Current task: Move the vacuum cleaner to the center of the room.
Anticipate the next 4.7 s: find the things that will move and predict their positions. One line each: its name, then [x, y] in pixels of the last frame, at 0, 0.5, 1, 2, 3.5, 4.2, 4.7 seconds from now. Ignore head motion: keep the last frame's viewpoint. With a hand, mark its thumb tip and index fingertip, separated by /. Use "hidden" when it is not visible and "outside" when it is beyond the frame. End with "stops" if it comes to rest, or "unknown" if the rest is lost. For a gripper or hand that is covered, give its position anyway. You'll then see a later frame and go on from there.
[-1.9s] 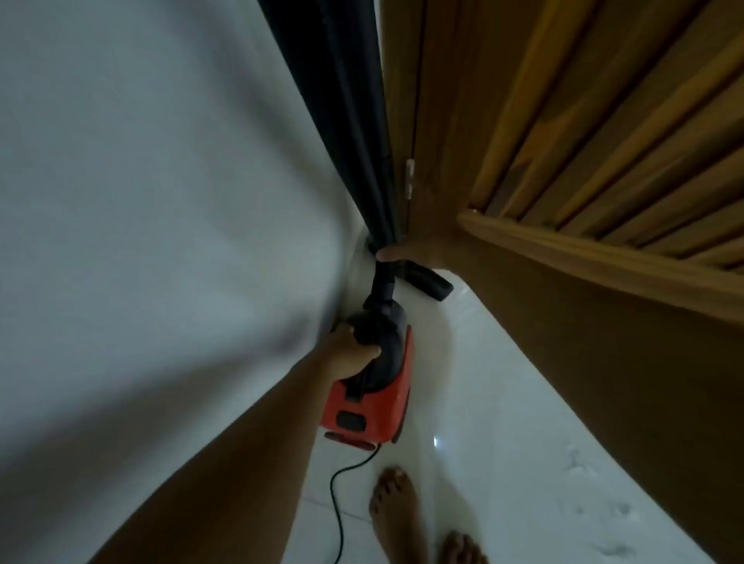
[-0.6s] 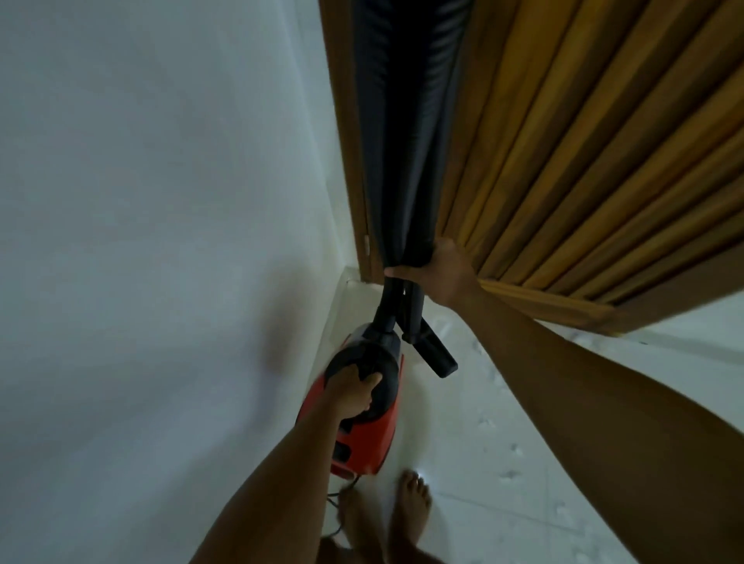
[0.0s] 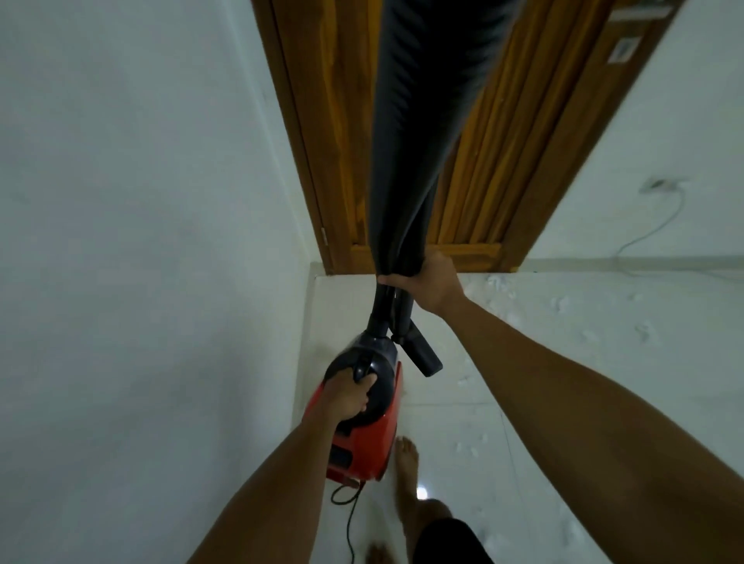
red and black vacuum cleaner body: [358, 407] outside outside hidden outside outside outside
black vacuum wand with hose and floor nozzle: [413, 238] [505, 426] outside hidden outside outside outside
left hand: [373, 376]/[369, 393] outside outside unknown
right hand: [381, 282]/[400, 272] [453, 501]/[471, 461] outside unknown

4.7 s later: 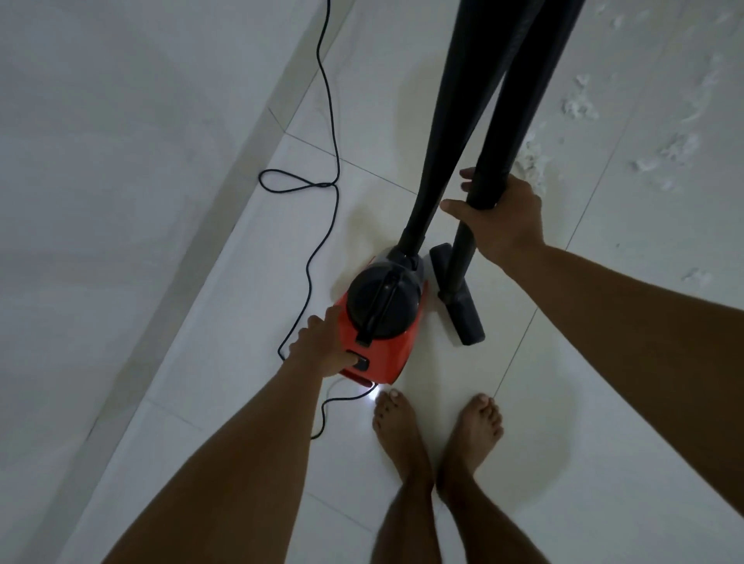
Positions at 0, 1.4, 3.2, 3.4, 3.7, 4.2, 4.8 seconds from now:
black vacuum wand with hose and floor nozzle: [491, 174] [437, 179] hidden hidden hidden hidden hidden
right hand: [440, 200]/[465, 175] [405, 206]/[429, 181] unknown

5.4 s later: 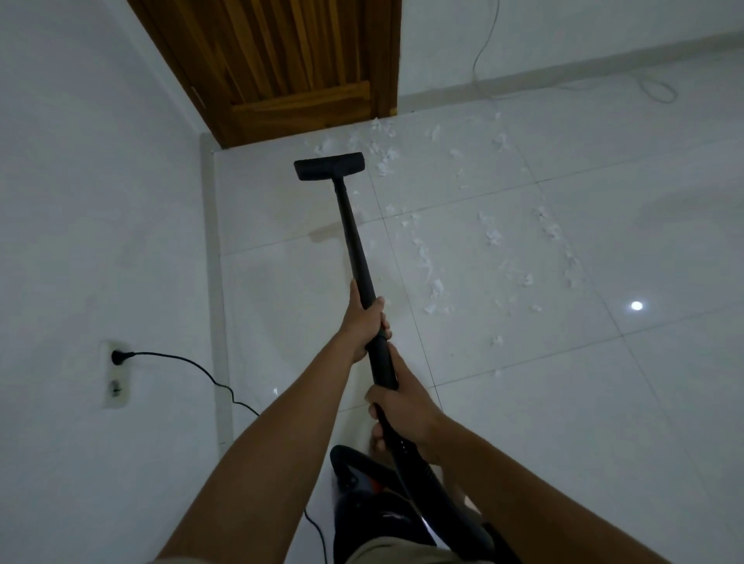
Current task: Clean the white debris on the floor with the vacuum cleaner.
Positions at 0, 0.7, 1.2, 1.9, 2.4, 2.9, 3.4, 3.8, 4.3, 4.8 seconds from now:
black vacuum wand with hose and floor nozzle: [367, 297] [363, 311] [365, 309] [392, 321] [402, 363] [395, 388] [399, 409] [427, 459] [435, 489] [455, 561]
left hand: [383, 303]/[354, 280] [375, 314]/[355, 296] [373, 312]/[358, 298] [398, 327]/[377, 310] [407, 364]/[387, 345] [401, 392]/[386, 376] [410, 408]/[386, 388] [435, 456]/[410, 430] [443, 492]/[420, 465] outside/[437, 533]
right hand: [370, 394]/[373, 338] [361, 380]/[361, 362] [368, 381]/[368, 365] [397, 417]/[418, 388] [421, 454]/[428, 424] [410, 475]/[416, 448] [414, 506]/[423, 472] outside/[454, 530] outside/[456, 563] outside

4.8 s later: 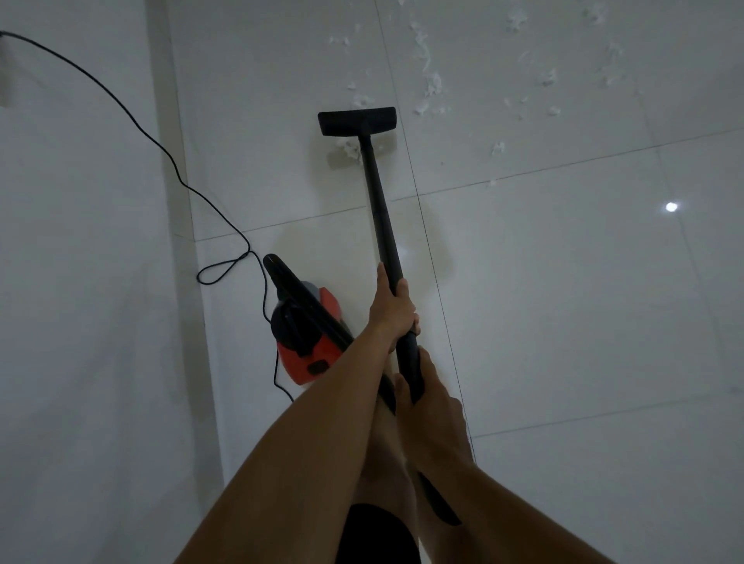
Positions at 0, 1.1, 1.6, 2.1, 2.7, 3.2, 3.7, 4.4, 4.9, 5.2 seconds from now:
black vacuum wand with hose and floor nozzle: [393, 270] [416, 322] [408, 315] [402, 306] [397, 297] [384, 262] [375, 225] [373, 197] [385, 178] [386, 164]
left hand: [405, 284]/[381, 262] [427, 333]/[404, 311] [420, 330]/[397, 309] [421, 324]/[396, 304] [410, 314]/[386, 296] [396, 276]/[373, 260] [387, 243]/[365, 229] [385, 220]/[364, 205] [393, 201]/[373, 189] [395, 186]/[375, 177]
right hand: [397, 372]/[414, 343] [426, 421]/[438, 393] [413, 409]/[427, 386] [415, 399]/[430, 379] [409, 388]/[425, 367] [391, 342]/[404, 321] [378, 299]/[389, 279] [377, 259]/[388, 238] [397, 237]/[402, 223] [394, 216]/[402, 204]

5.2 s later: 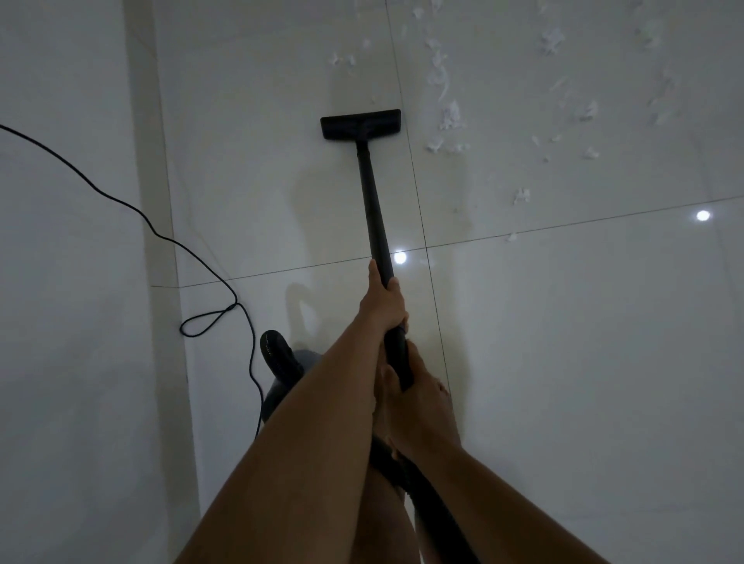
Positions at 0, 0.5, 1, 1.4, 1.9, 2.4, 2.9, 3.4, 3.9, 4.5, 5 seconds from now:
black vacuum wand with hose and floor nozzle: [382, 264] [379, 228] [366, 207] [351, 170] [337, 142] [338, 137] [348, 131] [350, 140] [353, 122] [358, 91] [343, 34]
left hand: [394, 281]/[371, 261] [391, 249]/[367, 231] [381, 229]/[358, 211] [365, 192]/[344, 175] [353, 165]/[333, 152] [354, 164]/[335, 151] [364, 156]/[345, 145] [364, 165]/[346, 153] [369, 152]/[349, 140] [372, 114]/[349, 107] [361, 69]/[340, 64]
right hand: [385, 361]/[398, 331] [379, 320]/[397, 288] [364, 295]/[385, 266] [341, 258]/[363, 224] [321, 218]/[347, 193] [326, 201]/[344, 185] [336, 190]/[361, 175] [341, 202]/[364, 187] [345, 190]/[354, 177] [354, 143]/[380, 153] [337, 82]/[344, 73]

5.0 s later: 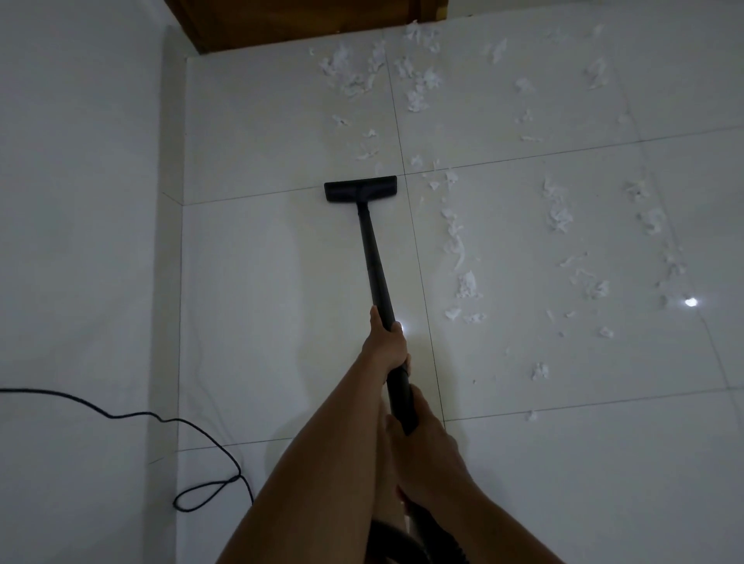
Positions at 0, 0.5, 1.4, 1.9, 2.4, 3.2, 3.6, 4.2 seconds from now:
black vacuum wand with hose and floor nozzle: [384, 312] [363, 236] [359, 152] [345, 146] [317, 101] [311, 73] [317, 86] [306, 63]
left hand: [396, 325]/[373, 306] [375, 254]/[354, 240] [370, 175]/[350, 165] [357, 166]/[337, 160] [331, 126]/[314, 121] [325, 101]/[308, 95] [331, 111]/[313, 108] [320, 89]/[303, 85]
right hand: [384, 410]/[389, 385] [360, 309]/[373, 284] [358, 206]/[365, 197] [338, 192]/[354, 184] [311, 138]/[322, 136] [299, 110]/[312, 102] [316, 124]/[324, 126] [298, 97]/[309, 92]

